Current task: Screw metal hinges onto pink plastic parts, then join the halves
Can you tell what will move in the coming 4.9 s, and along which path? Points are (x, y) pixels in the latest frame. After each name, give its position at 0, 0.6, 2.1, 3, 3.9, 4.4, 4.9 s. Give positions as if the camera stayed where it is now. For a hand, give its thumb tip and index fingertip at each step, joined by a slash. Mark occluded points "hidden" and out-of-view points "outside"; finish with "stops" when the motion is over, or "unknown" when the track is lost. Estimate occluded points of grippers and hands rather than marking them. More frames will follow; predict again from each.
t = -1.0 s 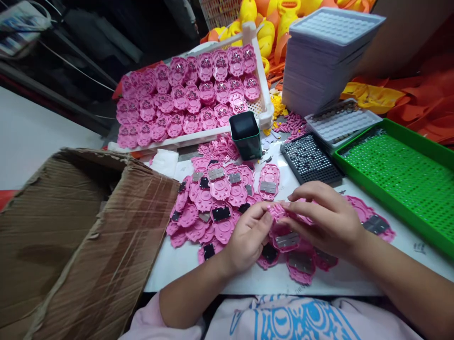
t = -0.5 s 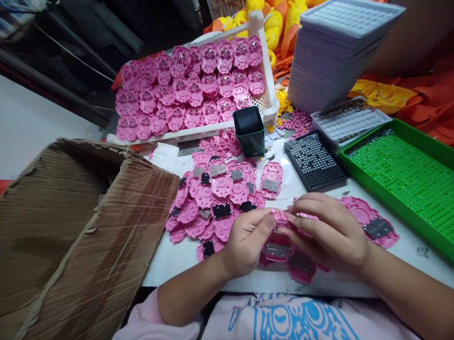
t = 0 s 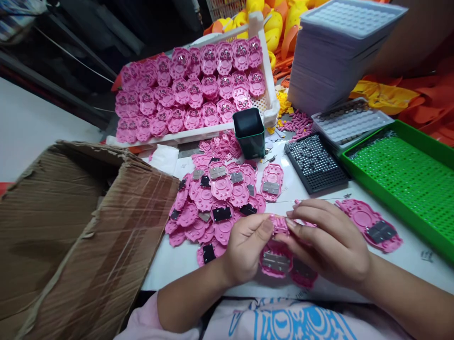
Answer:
pink plastic shell with gray plate: (277, 249) (271, 250) (273, 248) (293, 249) (299, 240) (297, 252) (296, 239)
left hand: (268, 222)/(288, 223) (261, 221)/(272, 225) (274, 220)/(280, 220) (263, 230)/(267, 242) (282, 255)/(286, 249) (290, 263)/(286, 258) (284, 243)/(285, 234)
right hand: (286, 232)/(289, 231) (309, 250)/(286, 235) (305, 231)/(289, 228) (292, 227)/(287, 228) (294, 256)/(285, 234) (298, 257)/(294, 256) (294, 232)/(290, 224)

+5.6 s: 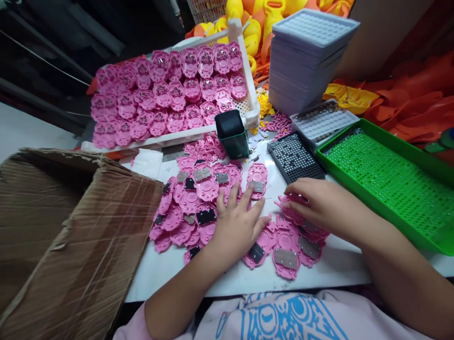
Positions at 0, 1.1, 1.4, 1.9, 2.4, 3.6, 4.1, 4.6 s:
pink plastic shell with gray plate: hidden hidden hidden hidden (239, 211) (249, 227) (240, 205) (245, 213)
left hand: (267, 217)/(263, 202) (259, 205)/(260, 189) (257, 207)/(261, 193) (263, 210)/(262, 196) (256, 214)/(250, 196) (234, 219)/(256, 194) (240, 225)/(229, 183) (255, 238)/(232, 202)
right hand: (287, 201)/(287, 200) (269, 128)/(270, 126) (265, 128)/(266, 127) (265, 130)/(264, 127) (277, 142)/(270, 131) (279, 219)/(288, 216) (277, 201)/(281, 195) (272, 201)/(270, 197)

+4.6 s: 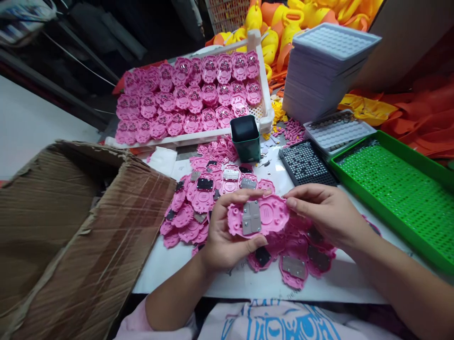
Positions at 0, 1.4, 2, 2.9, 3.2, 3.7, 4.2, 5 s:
pink plastic shell with gray plate: (258, 215) (279, 191) (271, 190) (271, 236) (273, 233) (274, 222) (278, 227) (272, 237)
left hand: (268, 241)/(248, 203) (209, 154)/(210, 154) (213, 149)/(207, 152) (275, 224)/(271, 223) (278, 221)/(275, 205) (280, 219)/(266, 198) (275, 221)/(271, 202) (261, 219)/(271, 220)
right hand: (285, 206)/(283, 202) (304, 183)/(302, 186) (298, 186)/(296, 191) (288, 215)/(281, 200) (294, 218)/(286, 215) (289, 206)/(281, 199) (285, 212)/(281, 203) (280, 230)/(282, 228)

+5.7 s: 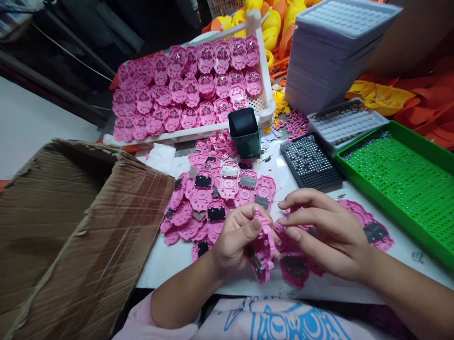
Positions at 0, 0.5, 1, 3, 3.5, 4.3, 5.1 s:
pink plastic shell with gray plate: (262, 246) (251, 227) (303, 175) (278, 173) stops
pink plastic shell with black plate: hidden hidden hidden (240, 204) (231, 215) (234, 220) (265, 201)
left hand: (258, 220)/(265, 226) (241, 207)/(238, 192) (276, 229)/(269, 198) (254, 200)/(242, 201) (234, 184)/(225, 187) (236, 199)/(237, 179) (257, 200)/(244, 184)
right hand: (293, 229)/(283, 230) (283, 226)/(278, 207) (313, 183)/(313, 165) (289, 133)/(288, 135) (286, 140)/(289, 141) (287, 196)/(291, 194) (294, 193)/(290, 194)

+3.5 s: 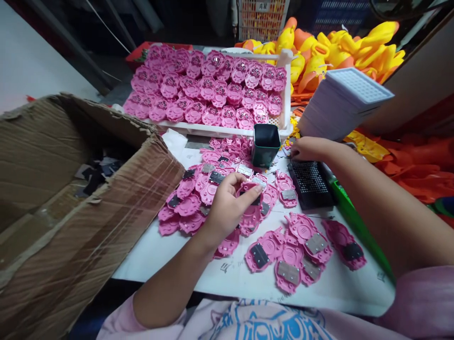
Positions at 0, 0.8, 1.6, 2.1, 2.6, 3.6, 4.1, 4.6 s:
pink plastic shell with black plate: (251, 212) (254, 217) (283, 206) (281, 210) (283, 215) (291, 210) (302, 196) (304, 196)
left hand: (260, 186)/(248, 187) (264, 199)/(260, 182) (280, 204)/(265, 187) (276, 208)/(271, 195) (281, 214)/(276, 201) (280, 212)/(279, 191) (239, 147)/(232, 150) (234, 141)/(229, 145)
right hand: (293, 160)/(295, 161) (310, 205)/(310, 204) (308, 204)/(302, 205) (306, 205)/(300, 210) (304, 211)/(299, 215) (303, 220)/(301, 212) (320, 205)/(316, 203) (323, 204)/(319, 202)

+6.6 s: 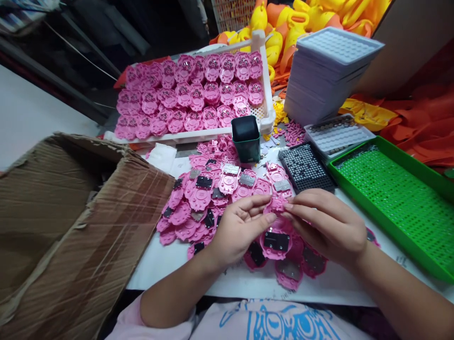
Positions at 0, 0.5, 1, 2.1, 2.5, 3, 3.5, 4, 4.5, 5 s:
pink plastic shell with black plate: (277, 232) (278, 234) (272, 236) (267, 254) (262, 253) (259, 228) (259, 212) (280, 180) stops
left hand: (277, 218)/(271, 200) (275, 216)/(273, 203) (267, 218)/(268, 217) (271, 231)/(277, 221) (269, 223)/(272, 212) (258, 202)/(253, 185) (250, 194)/(250, 180) (260, 205)/(259, 192) (260, 212)/(258, 196) (261, 208)/(259, 201)
right hand: (294, 217)/(283, 213) (290, 221)/(281, 214) (288, 232)/(281, 224) (301, 232)/(288, 233) (300, 232)/(288, 236) (274, 252)/(271, 224) (276, 235)/(266, 232) (285, 201)/(276, 185) (289, 192)/(279, 180) (295, 187)/(284, 176)

